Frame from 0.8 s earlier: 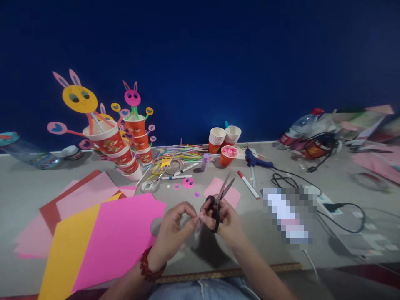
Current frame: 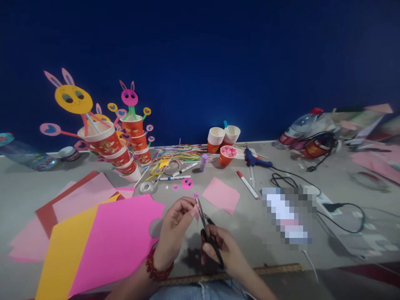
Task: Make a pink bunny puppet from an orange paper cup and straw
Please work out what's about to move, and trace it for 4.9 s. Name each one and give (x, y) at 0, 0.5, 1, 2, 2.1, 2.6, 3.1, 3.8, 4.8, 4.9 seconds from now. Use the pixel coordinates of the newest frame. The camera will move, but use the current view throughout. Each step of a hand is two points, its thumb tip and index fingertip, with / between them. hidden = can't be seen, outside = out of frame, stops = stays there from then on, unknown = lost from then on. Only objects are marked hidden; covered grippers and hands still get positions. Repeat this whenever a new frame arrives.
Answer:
black-handled scissors: (206, 229) (206, 229) (207, 229) (208, 229) (209, 229) (211, 231) (212, 232) (212, 232) (231, 244) (231, 245)
small light pink paper ear piece: (196, 212) (198, 212) (198, 212) (200, 215) (200, 215) (201, 217) (201, 219) (201, 219) (194, 234) (194, 235)
left hand: (195, 208)/(194, 218) (197, 208)/(195, 217) (197, 209)/(196, 217) (200, 210)/(198, 218) (199, 210)/(197, 217) (201, 211)/(197, 219) (203, 213)/(196, 221) (205, 212)/(196, 221) (203, 230)/(191, 229) (203, 231)/(191, 229)
right hand: (203, 247)/(207, 246) (202, 244)/(208, 246) (203, 242)/(209, 246) (204, 243)/(212, 245) (203, 242)/(212, 245) (209, 247)/(210, 247) (207, 246)/(212, 247) (205, 244)/(214, 246) (235, 264)/(249, 261) (236, 264)/(250, 260)

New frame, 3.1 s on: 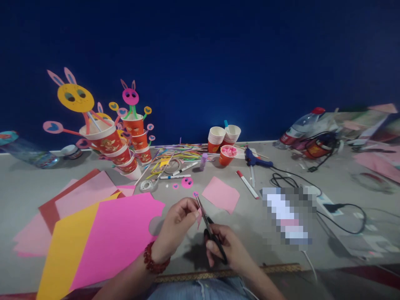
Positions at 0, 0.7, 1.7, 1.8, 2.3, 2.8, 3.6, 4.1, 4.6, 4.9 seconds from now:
black-handled scissors: (210, 230) (210, 230) (229, 242) (229, 242) (232, 245) (232, 244) (225, 226) (210, 210) stops
small light pink paper ear piece: (199, 217) (199, 217) (192, 232) (192, 232) (193, 235) (193, 234) (195, 221) (196, 213) (198, 213) (197, 218)
left hand: (201, 211)/(195, 218) (203, 210)/(195, 218) (201, 228)/(190, 226) (201, 228)/(189, 227) (203, 234)/(190, 229) (203, 233)/(190, 230) (201, 218)/(191, 221) (195, 212)/(194, 219) (196, 212)/(195, 220) (191, 212)/(193, 221)
right hand: (206, 243)/(211, 245) (203, 241)/(212, 244) (233, 261)/(247, 258) (234, 261)/(248, 258) (235, 266)/(250, 257) (236, 266)/(251, 255) (218, 239)/(229, 236) (193, 222)/(200, 220) (195, 219)/(201, 222) (196, 220)/(202, 225)

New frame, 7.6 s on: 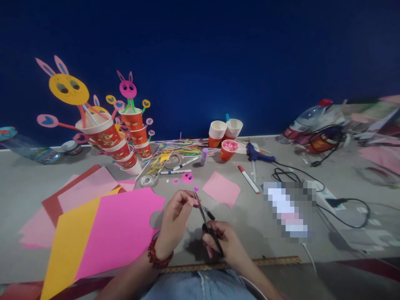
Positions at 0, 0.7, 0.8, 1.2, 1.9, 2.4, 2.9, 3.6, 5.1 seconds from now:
black-handled scissors: (208, 225) (209, 227) (209, 227) (209, 227) (209, 229) (209, 228) (209, 228) (209, 228) (208, 207)
small light pink paper ear piece: (192, 203) (192, 204) (191, 204) (191, 204) (190, 205) (190, 205) (191, 206) (191, 206) (195, 214)
left hand: (194, 199)/(195, 204) (193, 198)/(193, 206) (193, 198)/(193, 205) (194, 199)/(192, 206) (194, 199)/(191, 206) (193, 200)/(191, 206) (193, 201)/(190, 207) (192, 201)/(191, 206) (194, 212)/(193, 218)
right hand: (201, 235)/(211, 242) (200, 238)/(211, 242) (199, 238)/(211, 242) (200, 239)/(212, 243) (200, 241)/(214, 244) (199, 241)/(212, 244) (200, 241)/(213, 244) (198, 240)/(215, 242) (191, 218)/(200, 219)

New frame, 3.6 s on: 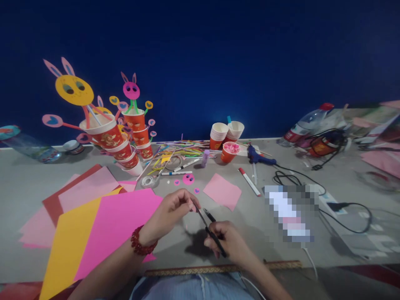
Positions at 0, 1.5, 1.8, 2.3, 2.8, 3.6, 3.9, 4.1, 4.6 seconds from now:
black-handled scissors: (210, 230) (209, 209) (210, 215) (206, 223) (205, 224) (205, 224) (205, 223) (211, 222) (213, 223)
small light pink paper ear piece: (193, 208) (197, 216) (193, 207) (193, 204) (193, 204) (193, 204) (193, 204) (188, 206) (188, 206)
left hand: (194, 203)/(192, 208) (196, 214)/(195, 220) (192, 203)/(191, 210) (193, 201)/(192, 208) (193, 201)/(191, 208) (193, 201)/(191, 208) (192, 201)/(191, 207) (187, 203)/(186, 208) (176, 243)/(186, 246)
right hand: (199, 242)/(216, 245) (193, 220)/(202, 221) (198, 225)/(204, 227) (198, 236)/(205, 240) (197, 235)/(205, 239) (197, 235)/(205, 240) (196, 235)/(206, 240) (202, 229)/(210, 235) (225, 232)/(220, 220)

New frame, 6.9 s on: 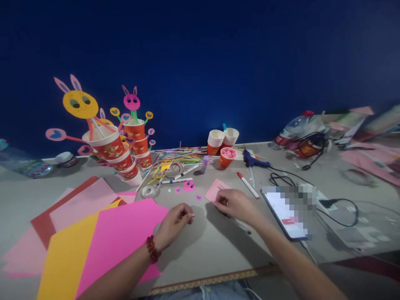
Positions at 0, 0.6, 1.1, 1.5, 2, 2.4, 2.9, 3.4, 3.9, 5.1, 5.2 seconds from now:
small light pink paper ear piece: (192, 216) (193, 214) (191, 213) (194, 212) (197, 216) (198, 218) (199, 223) (200, 222) (199, 218) (195, 221) (195, 221)
left hand: (193, 213)/(191, 218) (194, 212)/(192, 218) (194, 210)/(192, 214) (195, 210)/(192, 214) (197, 213)/(197, 220) (198, 213)/(198, 220) (201, 220)/(199, 224) (202, 223)/(198, 223) (199, 218)/(193, 220) (189, 220)/(192, 220) (189, 220)/(192, 219)
right hand: (220, 201)/(218, 204) (237, 151)/(233, 152) (237, 155)/(231, 153) (193, 215)/(195, 215) (197, 214)/(202, 216) (199, 215)/(202, 216) (201, 217)/(204, 219) (200, 220)/(202, 222) (202, 218)/(205, 219) (202, 222)/(194, 222) (200, 225)/(193, 225)

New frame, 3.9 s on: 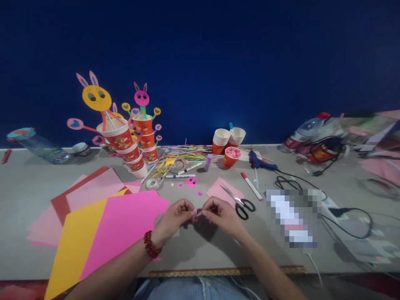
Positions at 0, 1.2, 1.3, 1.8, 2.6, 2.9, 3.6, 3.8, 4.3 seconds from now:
white marker with blue band: (184, 175) (184, 175) (184, 175) (184, 175) (184, 175) (184, 175) (184, 175) (184, 175) (185, 183)
left hand: (198, 211)/(193, 213) (189, 214)/(192, 213) (189, 214)/(192, 213) (184, 226)/(193, 223) (180, 223)/(188, 222) (176, 216)/(182, 214) (181, 213)/(185, 215) (170, 209)/(175, 209) (171, 188)/(174, 185)
right hand: (201, 211)/(205, 213) (201, 216)/(193, 216) (199, 219)/(192, 218) (203, 217)/(195, 217) (259, 184)/(257, 184) (252, 183)/(254, 185) (193, 178)/(192, 179) (187, 176)/(186, 176) (189, 185)/(187, 183)

